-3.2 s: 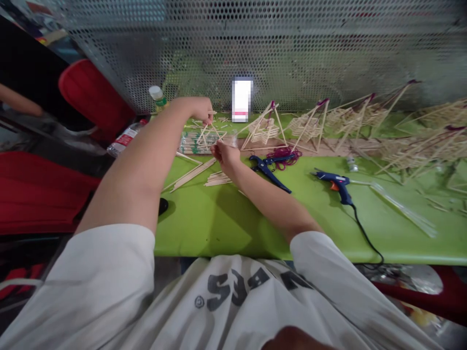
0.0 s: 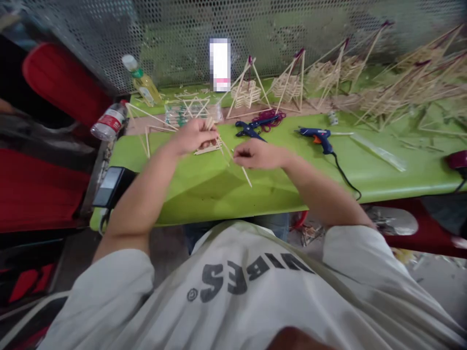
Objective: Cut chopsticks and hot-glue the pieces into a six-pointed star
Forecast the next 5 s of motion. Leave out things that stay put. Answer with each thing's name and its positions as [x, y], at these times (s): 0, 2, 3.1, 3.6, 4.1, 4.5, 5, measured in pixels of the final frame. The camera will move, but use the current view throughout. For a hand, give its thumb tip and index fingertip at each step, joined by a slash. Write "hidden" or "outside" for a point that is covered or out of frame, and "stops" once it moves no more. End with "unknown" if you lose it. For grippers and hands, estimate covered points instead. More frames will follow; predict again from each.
short chopstick piece: [226, 148] [230, 175] stops
short chopstick piece: hidden hidden hidden hidden hidden [244, 138] [241, 166]
small bunch of chopstick pieces: [209, 124] [219, 156] hidden [237, 155] [250, 142] stops
short chopstick piece: [247, 176] [247, 176] [247, 176] [235, 150] [246, 143] [245, 147] [245, 147]
left hand: [221, 136]/[216, 139] [223, 163]/[221, 163] [218, 148]/[210, 135] [218, 143]/[216, 145] [223, 153]/[227, 155] [227, 164]/[232, 167] [224, 165]/[228, 168]
right hand: [235, 166]/[244, 167] [236, 158]/[236, 162] unknown

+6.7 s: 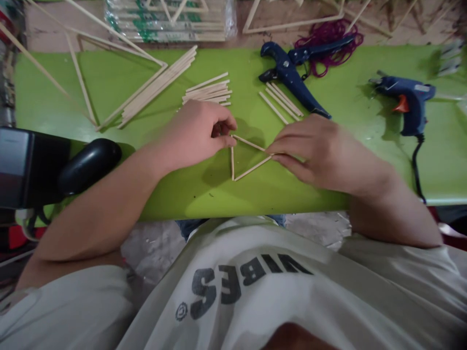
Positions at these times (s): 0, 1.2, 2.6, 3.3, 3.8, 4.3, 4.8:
blue hot glue gun: [407, 96] [407, 96] [407, 96] outside hidden [406, 67] [397, 89]
left hand: [238, 151]/[233, 133] [227, 156]/[234, 134] [226, 158]/[236, 130] [220, 116]/[222, 116] [228, 111]/[225, 117] [226, 113]/[224, 124] [227, 116]/[227, 125]

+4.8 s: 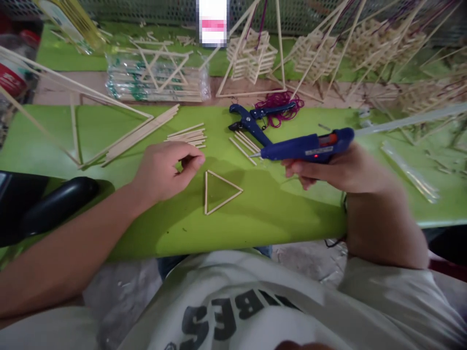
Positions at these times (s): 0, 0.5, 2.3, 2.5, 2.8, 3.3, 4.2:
blue hot glue gun: [312, 148] [262, 175] hidden [276, 181] stops
left hand: [200, 158]/[201, 164] [204, 158]/[213, 160] [208, 163]/[215, 166] stops
right hand: [287, 172]/[286, 166] [252, 195]/[260, 191] unknown

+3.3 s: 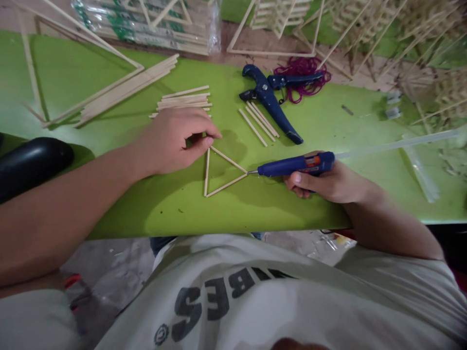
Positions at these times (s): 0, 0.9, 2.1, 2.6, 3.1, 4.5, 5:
right hand: [285, 180]/[294, 188] [285, 181]/[294, 191] [282, 195]/[293, 188] unknown

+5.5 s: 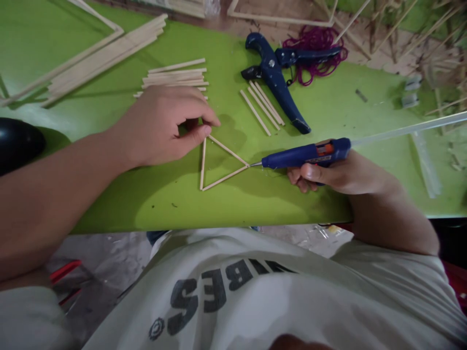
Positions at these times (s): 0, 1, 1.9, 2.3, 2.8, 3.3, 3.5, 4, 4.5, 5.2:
blue hot glue gun: hidden [320, 152] outside [404, 145] [347, 143] [433, 82] outside [392, 72] [294, 127] [282, 134]
left hand: [211, 129]/[216, 127] [213, 131]/[217, 130] [213, 130]/[217, 126] [232, 136]/[234, 130] [267, 146]/[257, 144] [263, 144]/[259, 137] [258, 168]/[252, 147] [228, 179]/[214, 174] [219, 174]/[219, 178] [219, 174]/[221, 179]

